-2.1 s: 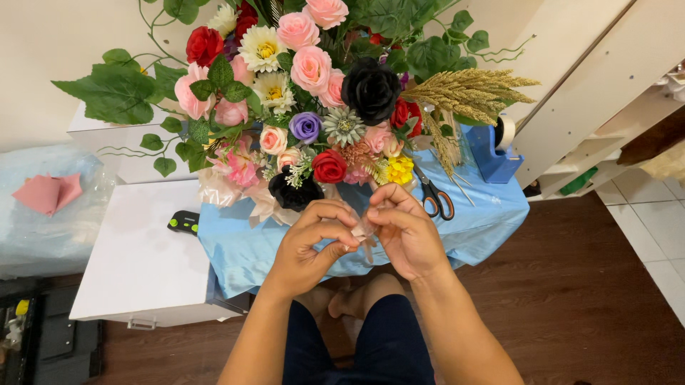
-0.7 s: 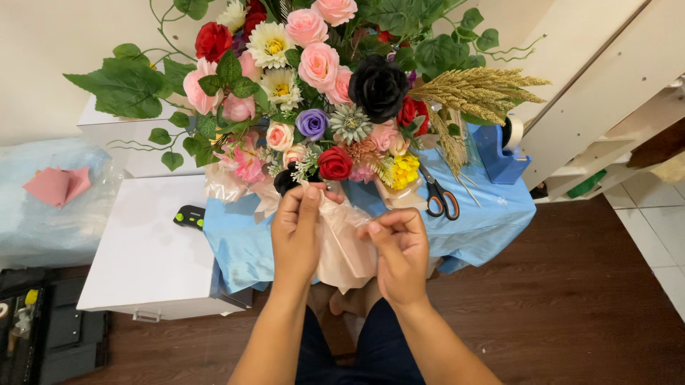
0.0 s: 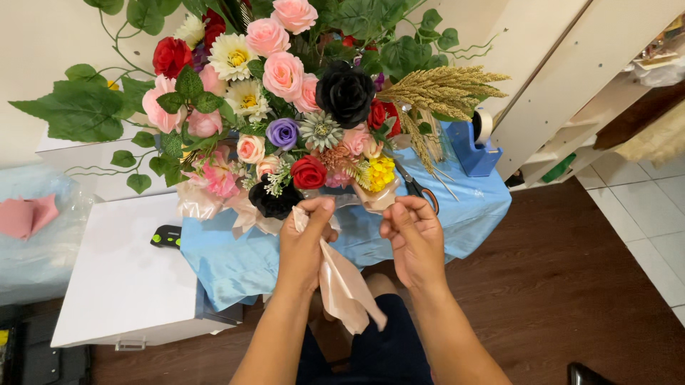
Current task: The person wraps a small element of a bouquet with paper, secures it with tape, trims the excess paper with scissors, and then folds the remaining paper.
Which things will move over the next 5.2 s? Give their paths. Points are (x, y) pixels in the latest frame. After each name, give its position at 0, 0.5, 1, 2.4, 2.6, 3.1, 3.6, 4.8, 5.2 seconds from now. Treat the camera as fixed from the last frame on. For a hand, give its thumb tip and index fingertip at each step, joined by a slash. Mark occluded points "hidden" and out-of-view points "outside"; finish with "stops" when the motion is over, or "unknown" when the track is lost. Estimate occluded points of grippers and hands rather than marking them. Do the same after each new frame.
pale pink glossy wrapping sheet: (340, 280) (348, 293) (336, 291) (382, 290) (370, 298) (373, 292) (371, 271) (366, 258) (388, 252)
strip of clear tape: (362, 203) (357, 218) (358, 221) (396, 230) (470, 206) (471, 194) hidden hidden hidden
left hand: (332, 202)/(332, 201) (357, 231)/(348, 215) (351, 219)/(349, 214) (377, 219)/(380, 219) (367, 230)/(368, 230) (370, 223)/(371, 224) (334, 195)/(342, 205) (407, 318)/(380, 234) (397, 279)/(381, 225)
right hand: (397, 207)/(398, 201) (365, 217)/(377, 201) (367, 219)/(378, 202) (404, 247)/(409, 238) (475, 204)/(479, 204) (475, 196)/(473, 193) (431, 274)/(433, 216) (402, 236)/(395, 200) (412, 238)/(406, 195)

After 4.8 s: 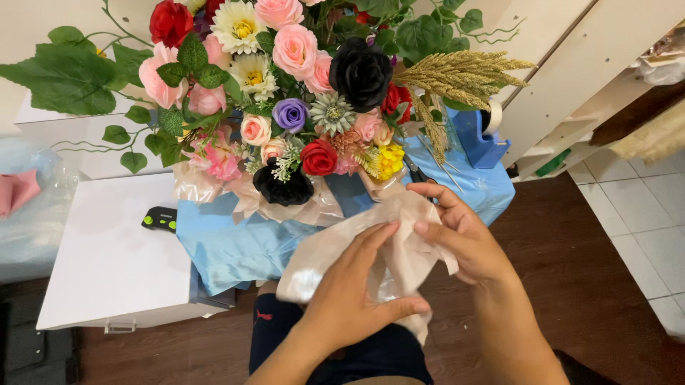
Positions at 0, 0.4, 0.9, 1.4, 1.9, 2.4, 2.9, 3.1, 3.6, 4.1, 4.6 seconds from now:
pale pink glossy wrapping sheet: (380, 248) (401, 242) (398, 265) (394, 238) (356, 267) (333, 264) (335, 261) (344, 266) (351, 200) (288, 212) (104, 271)
left hand: (425, 311)/(396, 224) (413, 271)/(394, 214) (357, 226)/(370, 212) (338, 272)/(343, 239) (246, 305)/(260, 313) (326, 328)/(338, 320) (322, 268)/(353, 248) (296, 252)/(343, 228) (306, 277)/(304, 271) (187, 275)/(191, 269) outside/(9, 338)
right hand: (418, 227)/(410, 189) (427, 229)/(421, 184) (447, 237)/(437, 193) (446, 226)/(443, 209) (465, 301)/(454, 290) outside/(410, 339) (359, 300)/(346, 254) (379, 241)/(420, 169) (443, 194)/(444, 196) (350, 229)/(356, 210) (187, 256)/(185, 248)

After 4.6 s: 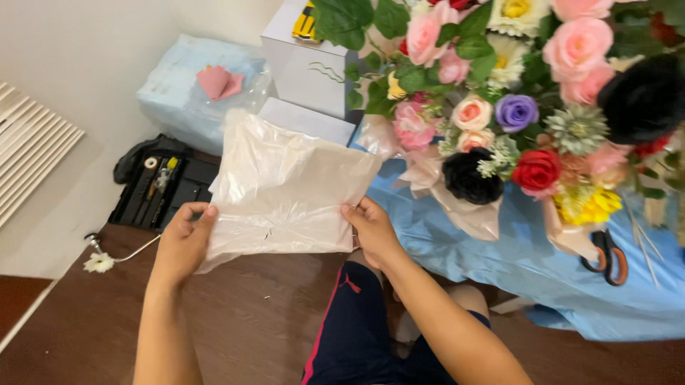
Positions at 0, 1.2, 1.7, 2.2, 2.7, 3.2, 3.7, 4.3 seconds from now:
pale pink glossy wrapping sheet: (284, 190) (231, 149) (262, 150) (268, 133) (263, 131) (273, 126) (275, 118) (280, 151)
left hand: (211, 210)/(214, 210) (240, 187)/(240, 182) (254, 206)/(250, 202) (280, 183)/(270, 170) (288, 183)/(278, 169) (298, 179)/(287, 161) (306, 175)/(292, 156) (309, 232)/(296, 210)
right hand: (342, 207)/(341, 200) (290, 177)/(290, 179) (307, 173)/(306, 177) (306, 173)/(309, 175) (312, 171)/(318, 151) (314, 163)/(330, 158) (307, 175)/(324, 159) (300, 223)/(301, 195)

